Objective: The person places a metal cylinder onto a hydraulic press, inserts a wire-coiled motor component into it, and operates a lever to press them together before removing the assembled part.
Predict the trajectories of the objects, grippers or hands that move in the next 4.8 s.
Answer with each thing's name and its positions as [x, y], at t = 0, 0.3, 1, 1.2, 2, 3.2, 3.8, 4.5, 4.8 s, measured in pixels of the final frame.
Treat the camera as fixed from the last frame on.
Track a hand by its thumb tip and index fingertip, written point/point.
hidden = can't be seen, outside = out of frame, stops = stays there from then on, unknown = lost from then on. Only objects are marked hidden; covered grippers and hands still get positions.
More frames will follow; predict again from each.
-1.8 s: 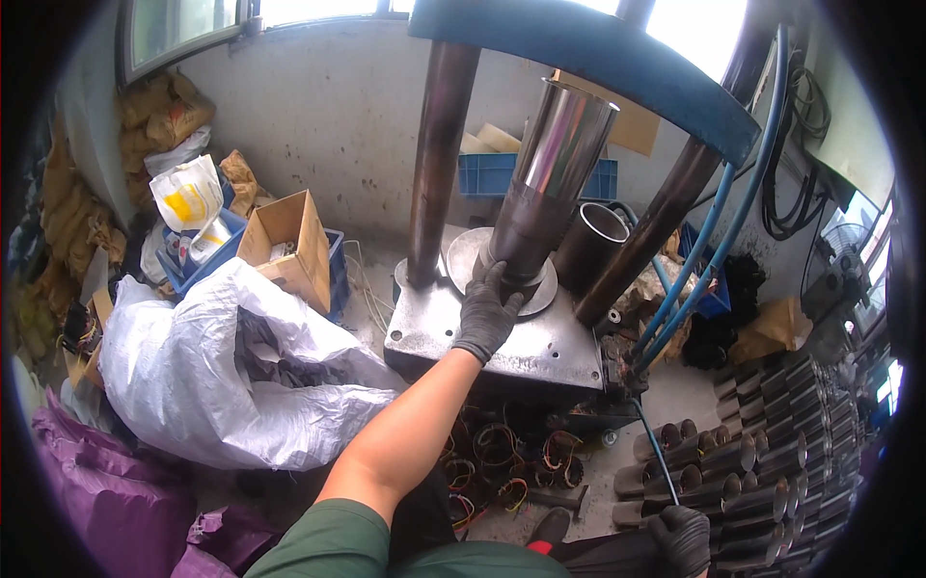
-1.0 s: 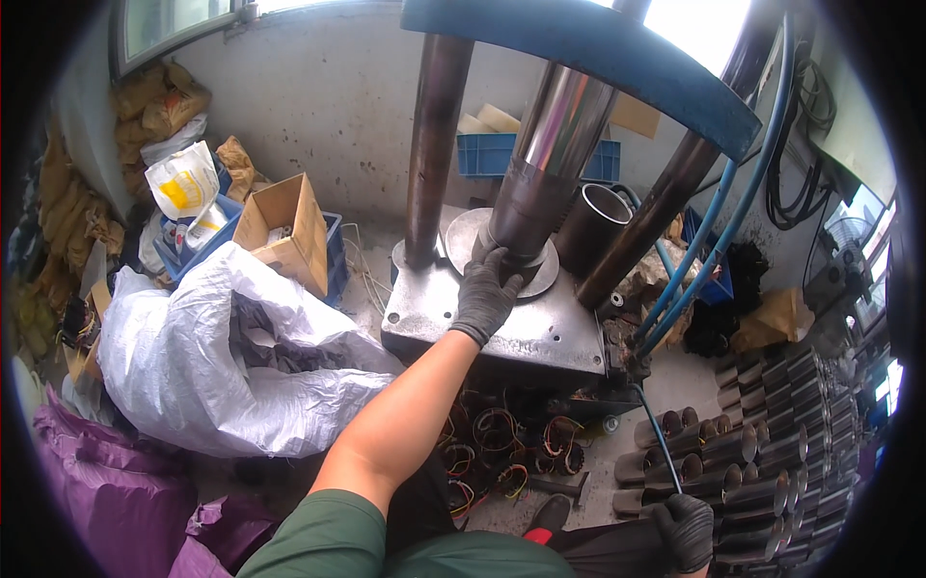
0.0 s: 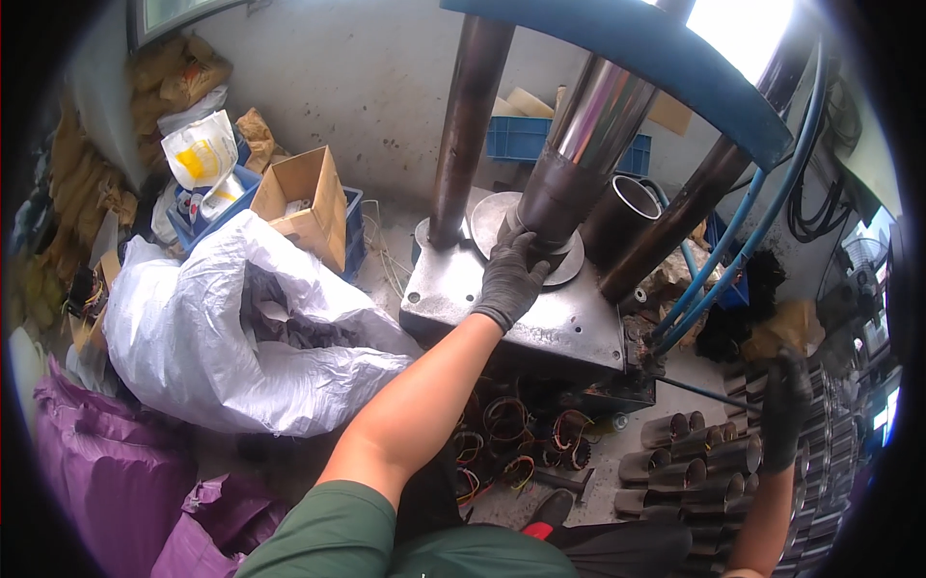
dark steel cylindrical press fixture: [557, 199] [554, 198] [556, 202] [556, 203] [550, 210] stops
press lever with ball knob: [716, 396] [677, 447] [677, 444] [677, 444] [678, 443] [685, 438] stops
right hand: [779, 371]/[780, 356] [665, 520]/[666, 514] [673, 508]/[679, 511] [676, 507]/[681, 511] [678, 506]/[682, 510] [686, 505]/[682, 498] [689, 501]/[684, 494] [706, 489]/[699, 478] [698, 497]/[692, 488]

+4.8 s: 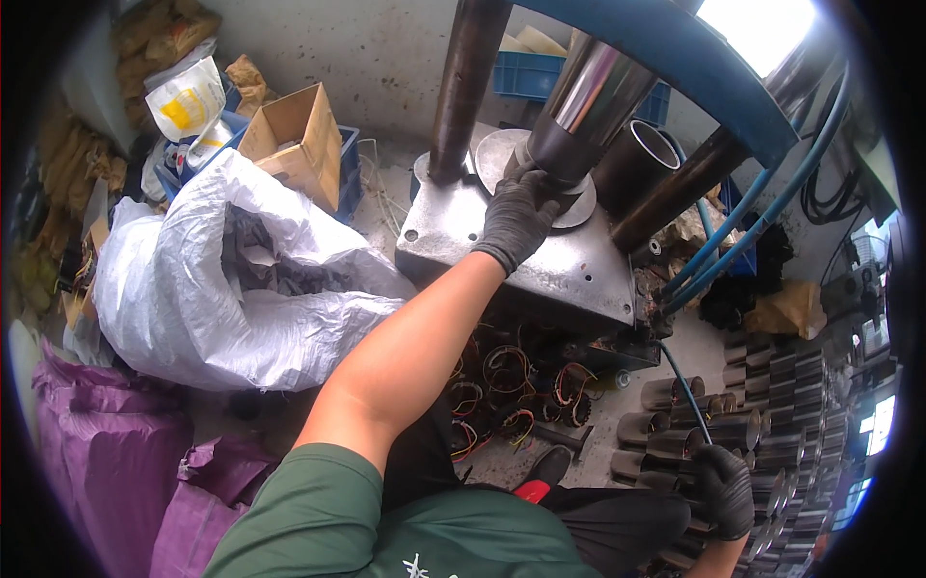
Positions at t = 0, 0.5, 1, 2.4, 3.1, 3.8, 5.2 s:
shiny steel cylinder shell: [596, 92] [596, 92] [596, 92] [596, 92] [587, 80] [584, 202] [568, 349]
dark steel cylindrical press fixture: [561, 152] [562, 157] [562, 157] [562, 157] [552, 154] [555, 176] [557, 242]
press lever with ball knob: [690, 399] [734, 366] [738, 339] [735, 360] [723, 384] [709, 410] [709, 410]
left hand: [551, 207]/[539, 173] [482, 197]/[471, 176] [569, 359]/[588, 314] [598, 319]/[602, 287] [580, 213]/[576, 209] [553, 207]/[562, 206] [572, 201]/[565, 193]
right hand: [701, 471]/[695, 460] [807, 344]/[807, 330] [808, 280]/[809, 273] [805, 331]/[807, 323] [588, 40]/[600, 8] [592, 287]/[588, 278] [611, 385]/[595, 374]

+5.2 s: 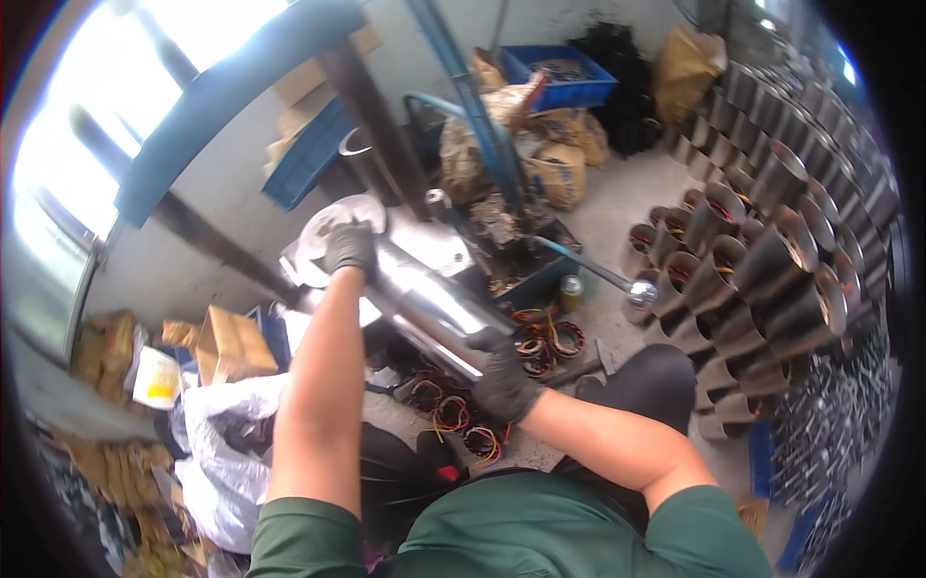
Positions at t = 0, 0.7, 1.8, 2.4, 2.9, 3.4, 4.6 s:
shiny steel cylinder shell: [451, 327] [523, 382] [755, 193] hidden hidden hidden hidden
dark steel cylindrical press fixture: [380, 267] [405, 287] [396, 290] [408, 275] [387, 272] [329, 192] [290, 223]
left hand: [364, 232]/[362, 229] [355, 232]/[356, 230] [346, 227]/[346, 239] [353, 255]/[335, 252] [367, 266]/[390, 272] [326, 221]/[343, 197] [304, 255]/[318, 255]
right hand: [468, 334]/[450, 337] [529, 395]/[520, 382] [744, 141]/[747, 149] [588, 341]/[582, 333] [380, 299]/[379, 280] [321, 225]/[321, 220] [452, 374]/[442, 354]

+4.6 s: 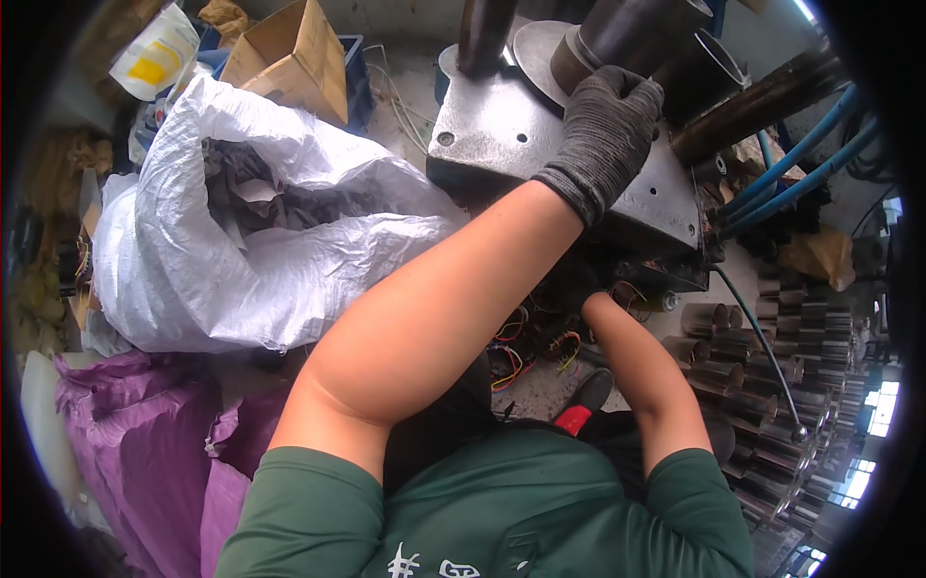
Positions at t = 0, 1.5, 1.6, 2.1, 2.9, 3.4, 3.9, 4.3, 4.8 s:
wire-coiled motor stator: hidden [736, 240] [736, 241] [718, 239] [740, 248] [725, 251] [727, 269] [725, 329] [749, 340]
left hand: [653, 85]/[652, 99] [689, 243]/[690, 224] [695, 259]/[696, 232] [696, 245]/[700, 175] [682, 284]/[727, 257] [683, 293]/[718, 269] [702, 322]/[723, 282] [669, 361]/[705, 345] [707, 366]/[765, 289]
right hand: [535, 283]/[538, 253] [718, 276]/[723, 240] [718, 278]/[726, 240] [717, 270]/[698, 251] [735, 285]/[722, 255] [721, 289]/[733, 261] [702, 283]/[714, 235] [730, 313]/[725, 259] [769, 315]/[759, 278]

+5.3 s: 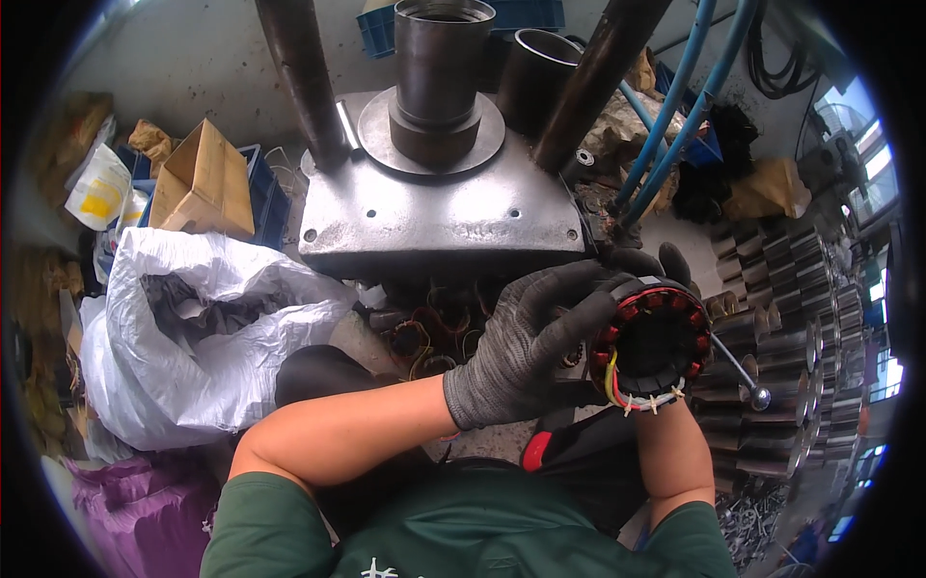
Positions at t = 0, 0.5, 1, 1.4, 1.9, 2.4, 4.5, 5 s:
press lever with ball knob: [728, 358] [728, 358] [728, 358] [728, 358] [728, 358] [728, 358] hidden [699, 244]
wire-coiled motor stator: [648, 342] [640, 341] [604, 283] [527, 166] outside outside stops
shiny steel cylinder shell: hidden hidden hidden hidden hidden hidden [298, 433] [184, 342]
left hand: [616, 389]/[633, 293] [589, 374]/[621, 342] [570, 334]/[574, 291] [516, 227]/[496, 167] [433, 5]/outside [437, 19]/[424, 5] [307, 454]/[287, 449] [140, 410]/[148, 397]
right hand: [675, 274]/[635, 246] [651, 297]/[633, 247] [602, 304]/[587, 257] [575, 332]/[579, 259] [539, 354]/[531, 310] [549, 359]/[537, 309] unknown

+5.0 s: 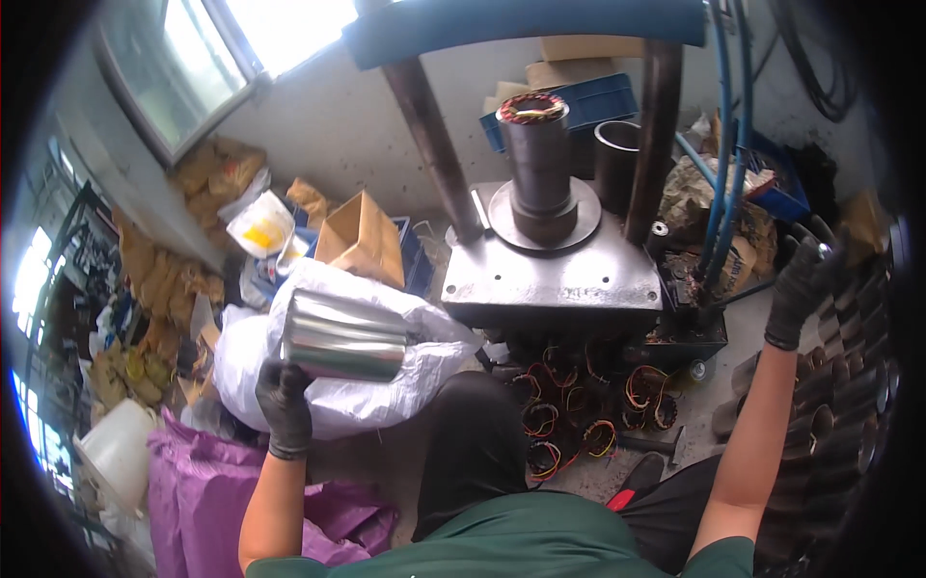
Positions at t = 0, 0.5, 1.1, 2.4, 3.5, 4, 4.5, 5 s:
press lever with ball knob: [752, 290] [744, 298] [756, 305] [746, 359] [735, 383] [737, 385] [738, 386] [766, 322]
shiny steel cylinder shell: [344, 337] [467, 111] [530, 73] stops
left hand: [294, 367]/[300, 367] [414, 121]/[404, 131] [515, 42]/[488, 52] [565, 229]/[540, 206] [556, 231]/[526, 198] [553, 232]/[526, 198] unknown
right hand: [813, 234]/[838, 219] [805, 243]/[828, 223] [812, 238]/[812, 230] [754, 437]/[756, 422] [725, 466]/[727, 460] [727, 465]/[730, 459] [727, 465]/[732, 459] [819, 288]/[811, 269]

